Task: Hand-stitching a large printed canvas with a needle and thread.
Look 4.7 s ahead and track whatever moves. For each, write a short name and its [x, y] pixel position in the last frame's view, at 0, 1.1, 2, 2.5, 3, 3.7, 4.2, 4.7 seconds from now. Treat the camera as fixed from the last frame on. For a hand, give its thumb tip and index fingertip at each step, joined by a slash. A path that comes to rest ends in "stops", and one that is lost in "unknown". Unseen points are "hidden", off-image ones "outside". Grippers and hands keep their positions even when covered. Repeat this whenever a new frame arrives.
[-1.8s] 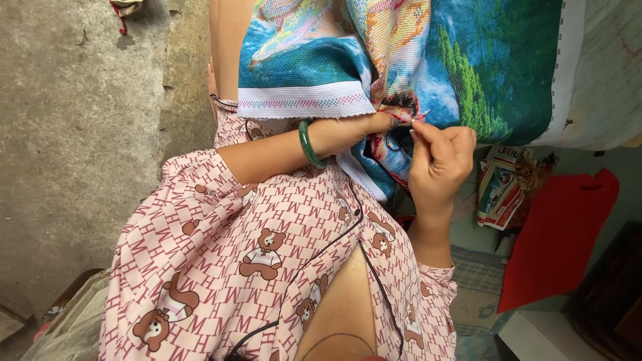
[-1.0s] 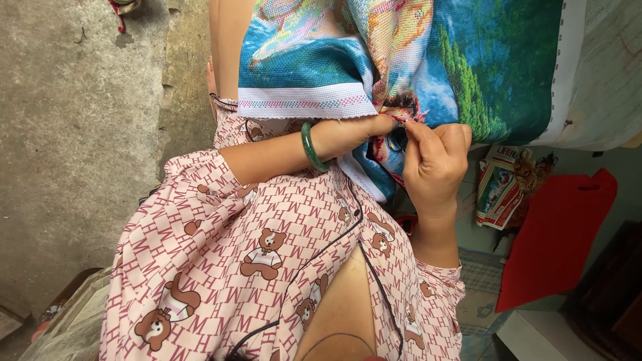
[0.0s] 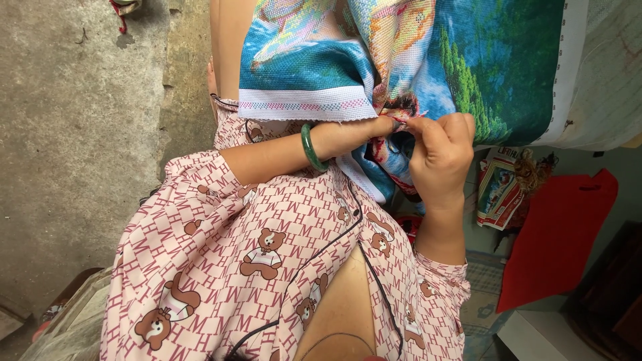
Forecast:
needle with dark thread: [403, 121] [411, 134] [514, 224] [569, 208] [414, 135] [385, 135] [505, 139] [591, 108]
left hand: [366, 83]/[405, 98] [417, 126]/[417, 122] [397, 125]/[414, 115] [394, 118]/[412, 107] [416, 118]/[403, 105] [395, 109]/[398, 102] [392, 113]/[413, 112] [392, 113]/[412, 115]
right hand: [419, 119]/[410, 121] [409, 126]/[415, 128] [513, 222]/[533, 222] [577, 210]/[574, 213] [420, 142]/[419, 133] [394, 140]/[388, 131] [510, 139]/[511, 141] [586, 113]/[586, 113]

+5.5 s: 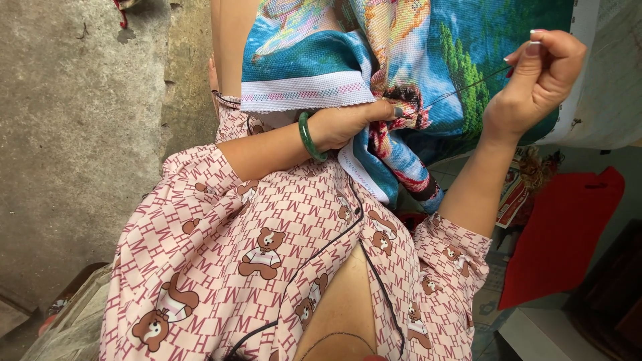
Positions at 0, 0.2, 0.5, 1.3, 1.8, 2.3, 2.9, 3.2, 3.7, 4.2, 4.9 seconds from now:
needle with dark thread: [533, 38] [526, 36] [548, 42] [491, 13] [268, 161] [535, 119] [406, 120] [406, 120] [406, 118] [404, 120] [405, 124]
left hand: [395, 110]/[408, 113] [401, 118]/[424, 115] [399, 118]/[418, 110] [398, 119]/[413, 114] [386, 117]/[394, 118] [408, 116]/[413, 120] [407, 102]/[412, 109] [410, 98]/[414, 105] [410, 105]/[413, 110] [412, 111]/[413, 110] [418, 115]/[414, 109]
right hand: [537, 46]/[533, 41] [531, 45]/[525, 39] [552, 51]/[547, 45] [486, 20]/[488, 25] [280, 158]/[268, 159] [548, 120]/[544, 115] [409, 126]/[410, 120] [410, 125]/[409, 118] [412, 122]/[411, 117] [408, 117]/[412, 122] [409, 119]/[412, 123]

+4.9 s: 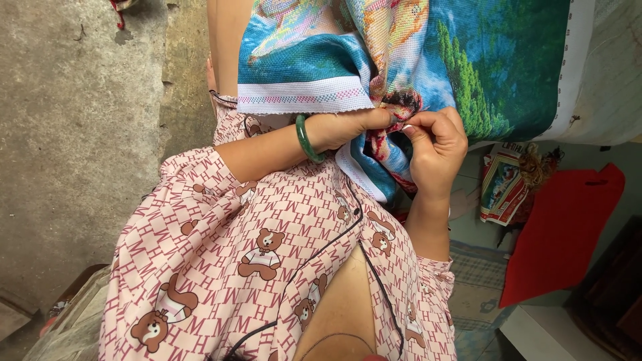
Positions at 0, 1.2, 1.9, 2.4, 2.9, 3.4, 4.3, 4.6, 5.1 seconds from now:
needle with dark thread: [402, 123] [406, 125] [404, 121] [404, 121] [399, 116] [522, 151] [442, 205] [416, 142] [402, 127]
left hand: [415, 115]/[411, 109] [418, 118]/[417, 109] [419, 116]/[419, 111] [418, 115]/[415, 111] [420, 118]/[420, 115] [403, 115]/[421, 108] [407, 104]/[411, 103] stops
right hand: [406, 119]/[409, 123] [410, 120]/[413, 124] [409, 116]/[412, 122] [412, 112]/[412, 121] [403, 120]/[415, 101] [516, 149]/[523, 143] [452, 205]/[449, 199] [424, 143]/[418, 142] [405, 134]/[405, 126]

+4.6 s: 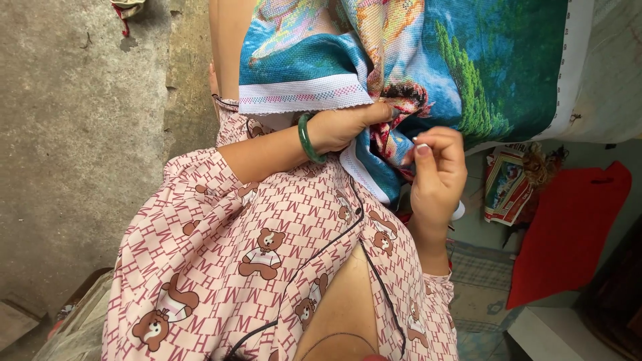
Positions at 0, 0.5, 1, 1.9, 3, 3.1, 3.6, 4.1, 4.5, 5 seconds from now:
needle with dark thread: [415, 142] [402, 128] [404, 127] [393, 123] [403, 120] [402, 121] [586, 68] [597, 64] [606, 61] [449, 138]
left hand: [409, 108]/[412, 106] [407, 104]/[416, 106] [410, 114]/[416, 109] [406, 106]/[402, 105] [419, 114]/[420, 111] [417, 118]/[417, 113] [386, 98]/[415, 107] [396, 112]/[421, 110] [399, 119]/[418, 113] [416, 133]/[409, 111]
right hand: [423, 142]/[418, 142] [404, 134]/[404, 126] [404, 133]/[406, 126] [396, 125]/[399, 123] [407, 120]/[419, 104] [404, 116]/[406, 112] [589, 70]/[557, 68] [630, 58]/[614, 54] [599, 62]/[581, 66] [459, 133]/[453, 136]

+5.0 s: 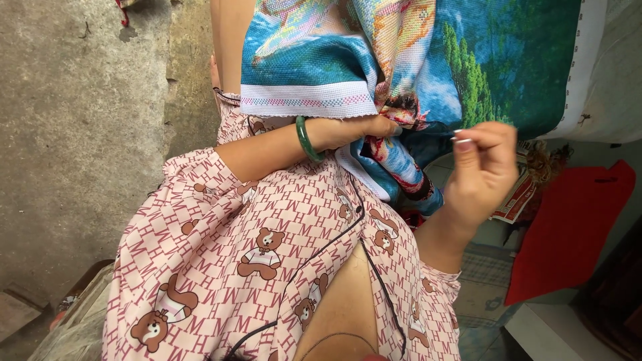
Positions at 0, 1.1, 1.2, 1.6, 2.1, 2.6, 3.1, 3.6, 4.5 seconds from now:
needle with dark thread: [455, 136] [399, 124] [399, 124] [400, 124] [398, 123] [398, 126] [399, 127] [397, 126] [404, 125]
left hand: [422, 131]/[415, 108] [424, 104]/[417, 96] [422, 107]/[417, 101] [416, 111]/[410, 96] [409, 109]/[414, 108] [409, 121]/[414, 110] [399, 110]/[410, 119] [410, 107]/[411, 112] [420, 115]/[417, 116]
right hand: [466, 132]/[460, 135] [402, 131]/[402, 125] [402, 131]/[403, 126] [402, 130]/[403, 123] [400, 126]/[405, 124] [401, 128]/[405, 128] [399, 131]/[403, 130] [400, 129]/[403, 128] [407, 124]/[428, 128]

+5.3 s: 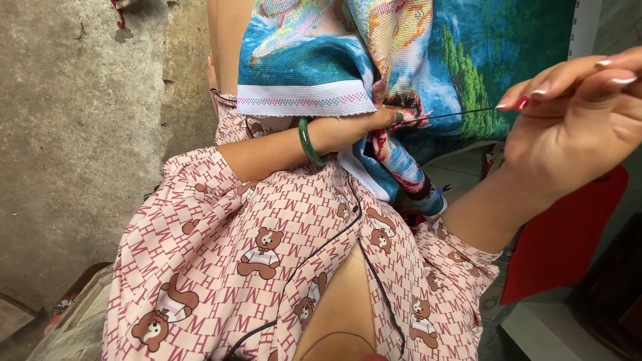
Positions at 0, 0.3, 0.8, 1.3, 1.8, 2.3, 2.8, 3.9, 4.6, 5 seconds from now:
needle with dark thread: [630, 73] hidden hidden hidden hidden [405, 133] [396, 126] [392, 126] [397, 125] [399, 124]
left hand: [394, 113]/[412, 110] [398, 113]/[419, 114] [402, 128]/[415, 113] [391, 115]/[404, 116] [389, 109]/[398, 110] [420, 113]/[414, 112] [411, 105]/[415, 108] [399, 113]/[408, 117] [402, 112]/[404, 113] [406, 114]/[405, 115]
right hand: [609, 73]/[594, 69] [634, 53]/[584, 78] outside/[567, 29] [619, 15]/[592, 36] [623, 57]/[592, 87] [411, 133]/[408, 131] [399, 132]/[399, 126] [394, 129]/[399, 127] [395, 125]/[399, 132] [398, 125]/[400, 132]

